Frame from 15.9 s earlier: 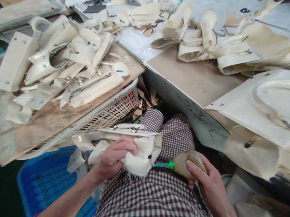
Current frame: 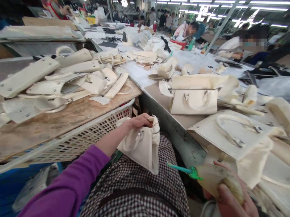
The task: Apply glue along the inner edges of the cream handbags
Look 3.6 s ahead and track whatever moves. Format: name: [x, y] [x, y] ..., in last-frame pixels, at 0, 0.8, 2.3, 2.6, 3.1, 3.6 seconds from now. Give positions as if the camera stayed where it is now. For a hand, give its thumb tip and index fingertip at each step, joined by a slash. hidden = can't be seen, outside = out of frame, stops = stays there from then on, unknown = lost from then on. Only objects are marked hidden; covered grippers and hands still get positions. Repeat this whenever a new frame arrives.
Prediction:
glue bottle with green nozzle: [222, 183] [201, 157] [194, 154] [195, 158] [191, 165] [195, 156]
cream handbag: [140, 145] [143, 150] [144, 150] stops
left hand: [153, 127]/[152, 126] [158, 130]/[154, 130] [160, 131]/[158, 132] stops

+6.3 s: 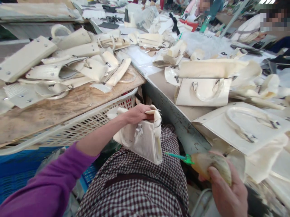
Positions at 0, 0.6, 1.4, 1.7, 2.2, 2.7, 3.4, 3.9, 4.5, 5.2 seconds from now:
glue bottle with green nozzle: [194, 159] [189, 162] [185, 159] [188, 157] [191, 160] [185, 163] [187, 167] [185, 166] [186, 171] [188, 185]
cream handbag: [140, 137] [134, 144] [129, 152] [131, 149] [136, 141] [137, 138] [139, 139] [138, 140] [134, 147] [136, 148]
left hand: [155, 120]/[153, 121] [141, 129]/[144, 130] [133, 150]/[136, 149] [134, 146]/[138, 147] [145, 138]/[148, 138] [145, 137]/[149, 138] [147, 140]/[151, 139] [146, 140]/[149, 140] [144, 151]/[147, 152] [146, 149]/[149, 152]

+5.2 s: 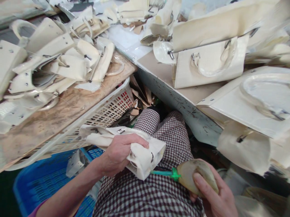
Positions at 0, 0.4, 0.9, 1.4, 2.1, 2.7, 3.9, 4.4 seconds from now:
glue bottle with green nozzle: [196, 175] [200, 171] [199, 168] [197, 166] [195, 164] [195, 168] [206, 174] hidden
cream handbag: [131, 149] [132, 147] [132, 148] [132, 147] [133, 146] [133, 147] [132, 138] [122, 127]
left hand: [143, 149]/[147, 151] [142, 146]/[146, 149] [143, 149]/[147, 150] [143, 148]/[147, 149] [144, 148]/[148, 150] [145, 150]/[149, 151] [144, 137]/[148, 134] [130, 108]/[130, 111]
right hand: [196, 174]/[195, 162] [200, 165]/[200, 160] [197, 163]/[200, 158] [196, 164]/[199, 159] [195, 160]/[197, 156] [195, 163]/[193, 159] [211, 169]/[199, 170] unknown

